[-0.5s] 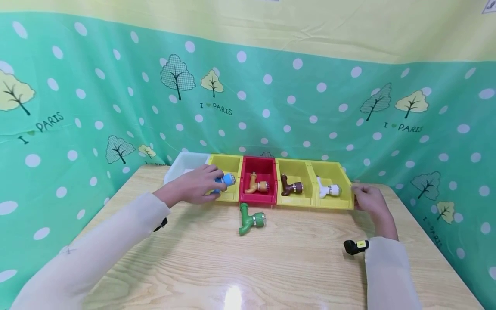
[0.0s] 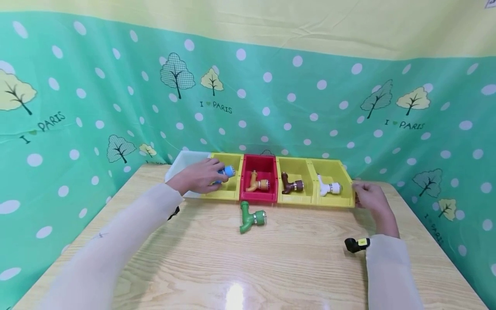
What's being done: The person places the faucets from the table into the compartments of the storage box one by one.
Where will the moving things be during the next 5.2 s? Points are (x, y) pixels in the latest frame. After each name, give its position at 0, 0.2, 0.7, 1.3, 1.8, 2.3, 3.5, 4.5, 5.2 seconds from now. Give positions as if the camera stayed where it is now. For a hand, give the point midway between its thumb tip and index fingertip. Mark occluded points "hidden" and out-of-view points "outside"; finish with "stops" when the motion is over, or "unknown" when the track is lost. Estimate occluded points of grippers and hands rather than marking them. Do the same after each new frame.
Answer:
left hand: (220, 185) (221, 185) (223, 185) (225, 186) (226, 186) (227, 183) (242, 202) (252, 234) (252, 232)

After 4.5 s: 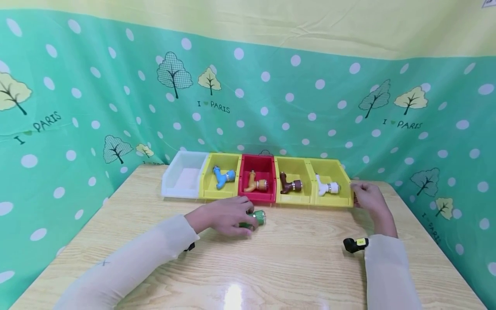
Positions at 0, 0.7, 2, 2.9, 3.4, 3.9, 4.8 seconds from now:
green faucet: (253, 219) (253, 218) (249, 204) (223, 179) (201, 169) (190, 168) (191, 172)
left hand: (251, 234) (251, 233) (243, 219) (213, 194) (196, 184) (186, 181) (187, 182)

